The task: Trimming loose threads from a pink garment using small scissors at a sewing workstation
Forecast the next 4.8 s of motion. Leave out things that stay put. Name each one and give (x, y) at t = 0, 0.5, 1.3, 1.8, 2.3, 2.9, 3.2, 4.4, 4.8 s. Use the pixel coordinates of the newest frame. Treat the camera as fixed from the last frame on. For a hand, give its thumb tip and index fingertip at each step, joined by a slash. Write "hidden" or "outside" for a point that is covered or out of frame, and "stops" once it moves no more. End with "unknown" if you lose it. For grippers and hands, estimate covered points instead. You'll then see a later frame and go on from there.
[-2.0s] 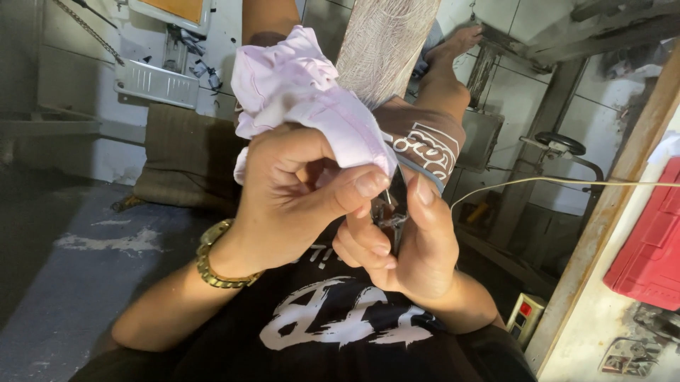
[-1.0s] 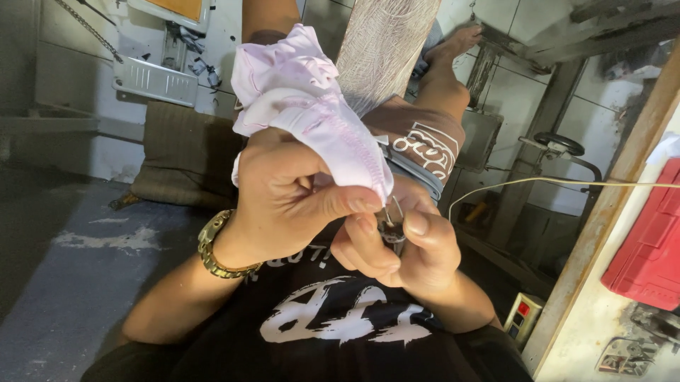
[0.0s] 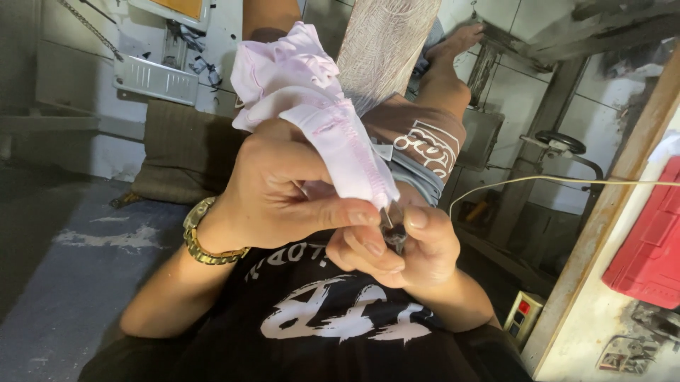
pale pink garment: (311, 106) (315, 100) (308, 105) (367, 121) (484, 166) (448, 151) (454, 148) (433, 125) (441, 132)
small metal thread snips: (392, 230) (400, 221) (385, 217) hidden hidden hidden hidden (477, 258) (478, 242)
left hand: (372, 216)/(377, 214) (384, 191)/(387, 206) (357, 188)/(361, 183) (446, 218)/(410, 217) (592, 316)/(547, 275) (556, 287)/(490, 271) (541, 274)/(460, 249) (453, 188)/(468, 169) (470, 215)/(481, 200)
right hand: (411, 213)/(379, 249) (420, 205)/(377, 241) (399, 200)/(379, 239) (400, 192)/(399, 195) (484, 130)/(480, 133) (469, 124)/(463, 129) (489, 127)/(477, 134) (529, 280)/(414, 224) (517, 258)/(425, 232)

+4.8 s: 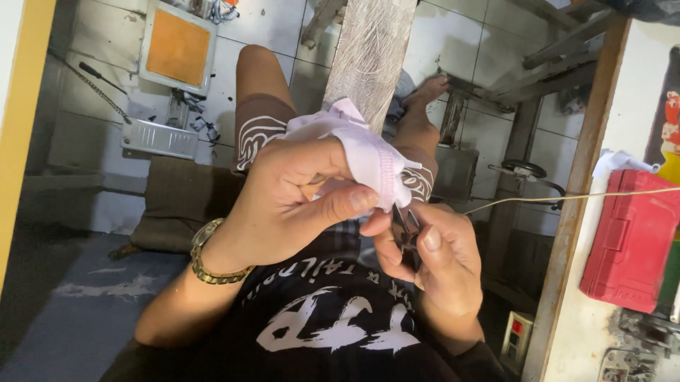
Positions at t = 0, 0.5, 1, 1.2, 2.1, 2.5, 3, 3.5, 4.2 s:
small metal thread snips: (407, 230) (409, 233) (417, 233) (415, 231) (394, 219) (392, 220) (394, 227) stops
left hand: (377, 196)/(392, 190) (384, 208)/(389, 192) (387, 204)/(395, 194) (385, 201)/(389, 196) (377, 190)/(377, 177) (381, 193)/(338, 83) (372, 198)/(339, 69) (381, 198)/(331, 70) (386, 206)/(348, 78)
right hand: (430, 235)/(370, 230) (434, 235)/(376, 231) (439, 234)/(382, 223) (435, 232)/(390, 235) (419, 217)/(363, 221) (414, 216)/(363, 219) (413, 223)/(364, 241) (412, 221)/(364, 238) (418, 222)/(365, 241)

